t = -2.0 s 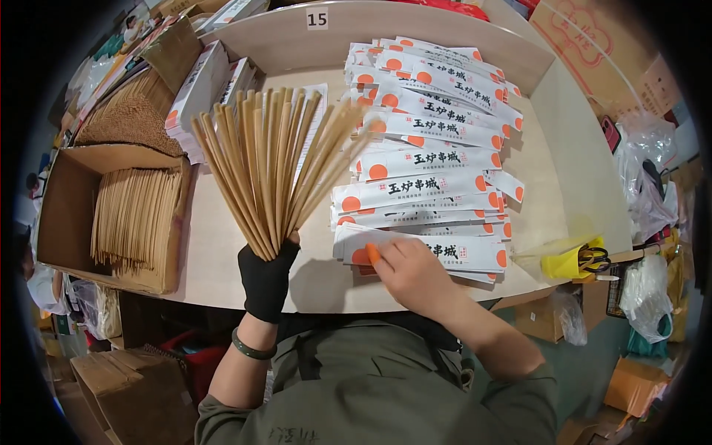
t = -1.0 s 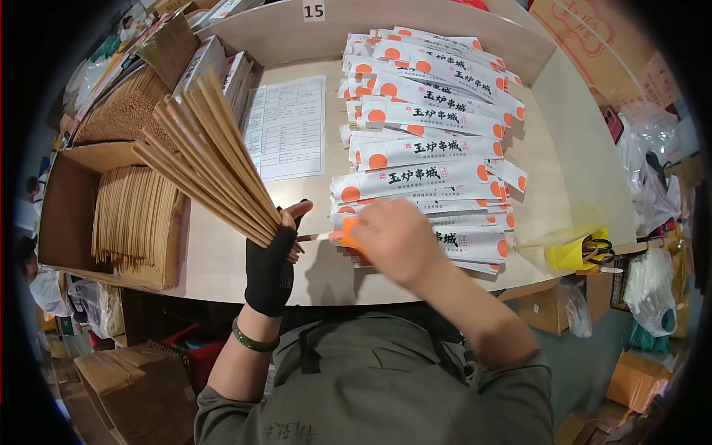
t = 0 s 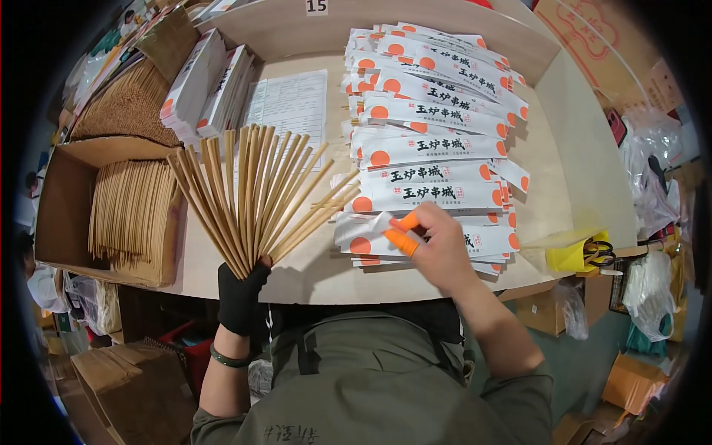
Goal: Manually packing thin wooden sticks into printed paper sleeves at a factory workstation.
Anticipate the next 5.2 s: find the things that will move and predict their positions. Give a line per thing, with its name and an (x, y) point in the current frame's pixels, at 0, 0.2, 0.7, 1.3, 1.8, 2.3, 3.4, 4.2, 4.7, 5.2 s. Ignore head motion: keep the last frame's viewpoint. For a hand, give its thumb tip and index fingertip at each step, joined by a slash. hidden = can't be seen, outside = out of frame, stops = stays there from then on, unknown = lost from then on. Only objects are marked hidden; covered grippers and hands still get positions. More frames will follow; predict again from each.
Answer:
fanned bunch of wooden sticks: (249, 200) (256, 204) (273, 206) (289, 143) (275, 127) (264, 174) (254, 211) (273, 160) (261, 189) (245, 129)
white and orange paper sleeve: (436, 230) (443, 228) (452, 235) (426, 188) (428, 187) (431, 151) (431, 151) (431, 151) (431, 151) hidden
white and orange paper sleeve: hidden hidden hidden (425, 238) (425, 238) (427, 240) (445, 228) (428, 176) (428, 176) (427, 169)
white and orange paper sleeve: hidden hidden hidden hidden hidden hidden hidden (432, 241) (449, 201) (411, 172)
left hand: (265, 261)/(265, 262) (266, 268)/(265, 266) (263, 264)/(260, 257) (315, 202)/(315, 202) (322, 186)/(327, 176) (287, 228)/(290, 230) (248, 260)/(238, 241) (293, 221)/(292, 227) (272, 253)/(267, 249) (301, 193)/(312, 189)
right hand: (393, 237)/(404, 234) (395, 232)/(407, 227) (396, 253)/(402, 243) (416, 206)/(414, 188) (399, 200)/(398, 186) (395, 262)/(397, 253) (406, 243)/(411, 235) (385, 256)/(381, 242) (404, 217)/(415, 216) (356, 208)/(355, 184)

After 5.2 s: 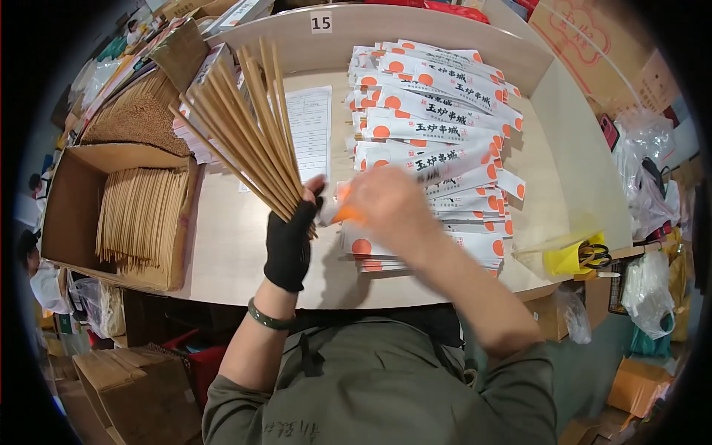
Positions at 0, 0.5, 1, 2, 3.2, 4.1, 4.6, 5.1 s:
fanned bunch of wooden sticks: (256, 142) (331, 118) (295, 105) (265, 206) (255, 196) (290, 174) (278, 198) (251, 202)
white and orange paper sleeve: (425, 180) (423, 174) (431, 161) (434, 169) hidden hidden hidden hidden
white and orange paper sleeve: (409, 184) (432, 156) hidden hidden hidden hidden hidden hidden
white and orange paper sleeve: (423, 246) (423, 246) (423, 246) (442, 232) (434, 186) stops
white and orange paper sleeve: hidden hidden hidden hidden (445, 221) (421, 211) stops
white and orange paper sleeve: hidden hidden hidden hidden (421, 243) (428, 250) (433, 242) (442, 225)
left hand: (309, 202)/(318, 199) (343, 188)/(340, 185) (327, 170)/(329, 165) (270, 266)/(267, 264) (269, 255)/(268, 255) (299, 229)/(296, 235) (282, 254)/(279, 259) (266, 261)/(261, 261)
right hand: (359, 216)/(358, 194) (419, 197)/(417, 184) (412, 186)/(415, 175) (400, 238)/(414, 236) (406, 230)/(419, 229) (390, 265)/(388, 256) (392, 268)/(389, 260) (399, 234)/(406, 231)

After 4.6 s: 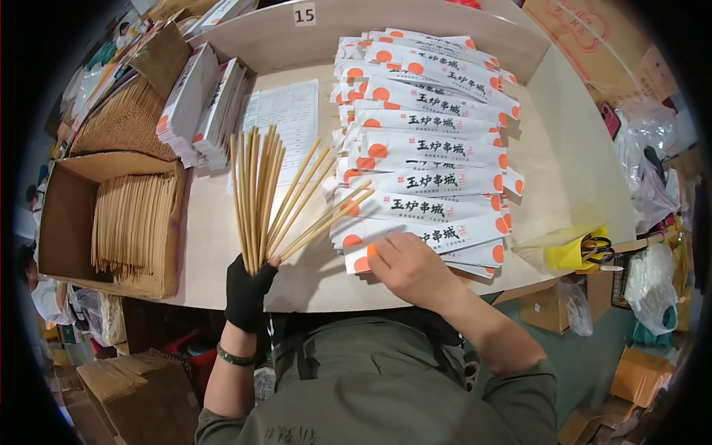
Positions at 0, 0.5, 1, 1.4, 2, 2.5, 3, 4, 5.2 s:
fanned bunch of wooden sticks: (265, 200) (237, 206) (250, 197) (250, 173) (253, 206) (256, 201) (275, 174) (260, 214) (254, 160)
white and orange paper sleeve: (426, 241) (434, 225) (421, 241) (427, 208) stops
white and orange paper sleeve: hidden hidden hidden (421, 243) (437, 214) (417, 233) (425, 185) (425, 185) hidden
white and orange paper sleeve: hidden hidden hidden hidden hidden hidden (416, 239) (424, 253) (408, 201)
left hand: (272, 258)/(269, 263) (255, 266)/(251, 266) (259, 260)/(262, 247) (273, 226)/(277, 229) (268, 269)/(269, 270) (266, 258)/(270, 261) (294, 229)/(300, 233) (278, 263)/(277, 267) (287, 228)/(293, 216)
right hand: (385, 268)/(382, 260) (391, 234)/(398, 230) (362, 258)/(359, 246) (385, 249)/(380, 233) (394, 228)/(410, 227) (373, 259)/(368, 244) (388, 265)/(372, 226) (385, 278)/(387, 270) (350, 246)/(345, 233)

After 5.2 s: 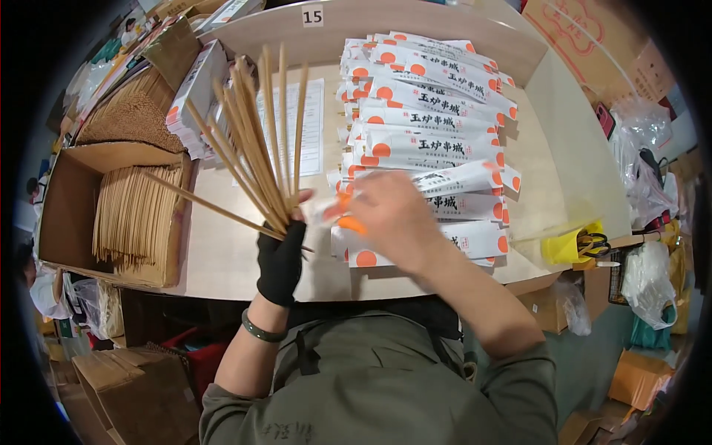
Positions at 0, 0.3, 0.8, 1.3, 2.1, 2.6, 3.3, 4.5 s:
fanned bunch of wooden sticks: (261, 150) (278, 191) (239, 204) (264, 212) (261, 185) (263, 206) (255, 140) (268, 217)
white and orange paper sleeve: (409, 191) (415, 173) (415, 173) (415, 173) hidden hidden hidden hidden
white and orange paper sleeve: (426, 244) (428, 242) (439, 210) (441, 230) (425, 165) stops
white and orange paper sleeve: hidden hidden hidden hidden (425, 241) (439, 213) (414, 198) (421, 191)
white and orange paper sleeve: hidden hidden hidden hidden hidden hidden (421, 238) (442, 233)
left hand: (292, 217)/(298, 206) (267, 233)/(261, 232) (263, 260)/(264, 262) (263, 265)/(262, 266) (272, 238)/(277, 239) (264, 268)/(265, 269) (287, 211)/(293, 212) (267, 273)/(266, 278)
right hand: (354, 234)/(349, 221) (391, 265)/(388, 254) (393, 226)/(408, 226) (396, 245)/(402, 234) (386, 255)/(395, 252) (395, 224)/(405, 223) (363, 238)/(360, 218) (394, 245)/(403, 241)

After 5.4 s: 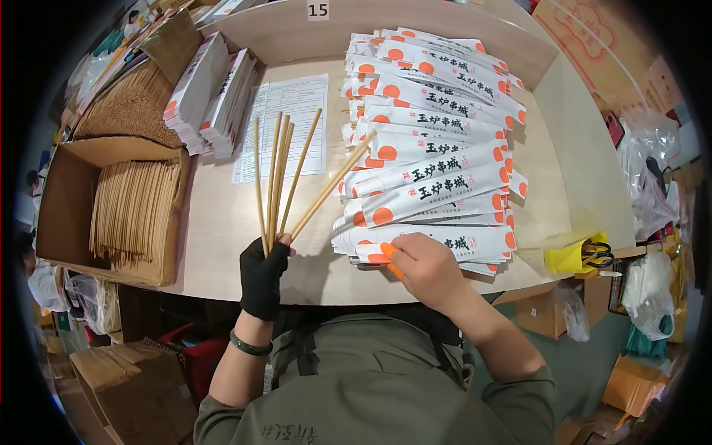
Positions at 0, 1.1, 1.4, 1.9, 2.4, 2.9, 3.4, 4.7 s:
fanned bunch of wooden sticks: (277, 184) (270, 162) (279, 188) (277, 209) (291, 205) (298, 174) (313, 222) (355, 189)
white and orange paper sleeve: (434, 246) (434, 176) (434, 176) (434, 176) (434, 176) hidden hidden hidden
white and orange paper sleeve: hidden (426, 242) (433, 247) (446, 223) (433, 228) (435, 131) stops
white and orange paper sleeve: hidden hidden hidden hidden hidden (426, 243) (444, 222) (423, 129)
left hand: (285, 239)/(290, 242) (276, 211)/(286, 223) (285, 234)/(296, 237) (270, 260)/(266, 261) (277, 254)/(279, 249) (285, 222)/(299, 224) (279, 260)/(281, 268) (361, 252)/(346, 243)
right hand: (393, 262)/(394, 254) (386, 255)/(380, 236) (388, 263)/(390, 257) (404, 232)/(419, 230) (387, 248)/(392, 238) (387, 267)/(382, 250) (399, 239)/(414, 234) (426, 273)/(406, 235)

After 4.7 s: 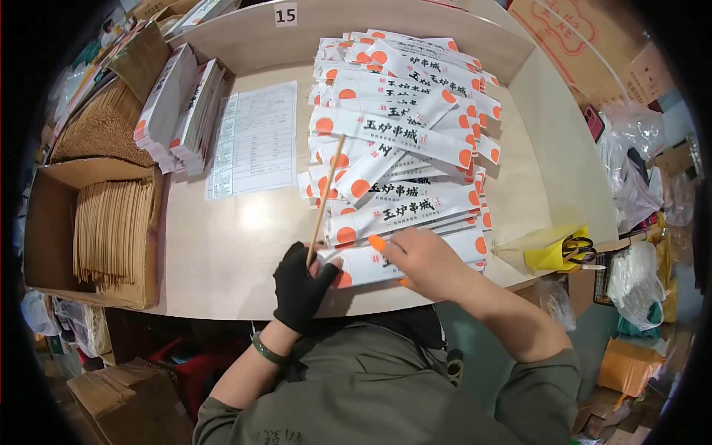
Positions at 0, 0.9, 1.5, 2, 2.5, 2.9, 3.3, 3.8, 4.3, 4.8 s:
fanned bunch of wooden sticks: (326, 200) (177, 179) hidden hidden hidden hidden hidden hidden hidden hidden
thick bunch of wooden sticks: hidden hidden (144, 218) (151, 188) (259, 220) (223, 225) (229, 219) (238, 239) (269, 275) (238, 193)
loose pile of printed sleeves: (403, 133) (401, 98) (403, 114) stops
white and orange paper sleeve: (393, 133) (401, 111) (392, 145) stops
white and orange paper sleeve: (406, 258) (406, 258) (406, 258) (406, 258) (406, 258) (406, 258) (411, 257) (420, 244) (413, 248) (399, 218)
left hand: (336, 264)/(321, 255) (179, 226)/(192, 235) (151, 243)/(139, 238) (191, 229)/(180, 220) (311, 280)/(302, 257) (282, 284)/(286, 260) (269, 284)/(267, 272) (253, 287)/(242, 275) (239, 280)/(233, 266) (279, 261)/(278, 250)
right hand: (403, 280)/(380, 244) (408, 174)/(398, 129) (399, 219)/(394, 178) (238, 278)/(232, 217) (243, 258)/(262, 201) (369, 291)/(361, 274) (368, 285)/(367, 275) (368, 257)/(380, 253) (371, 265)/(378, 258) (363, 283)/(358, 268)

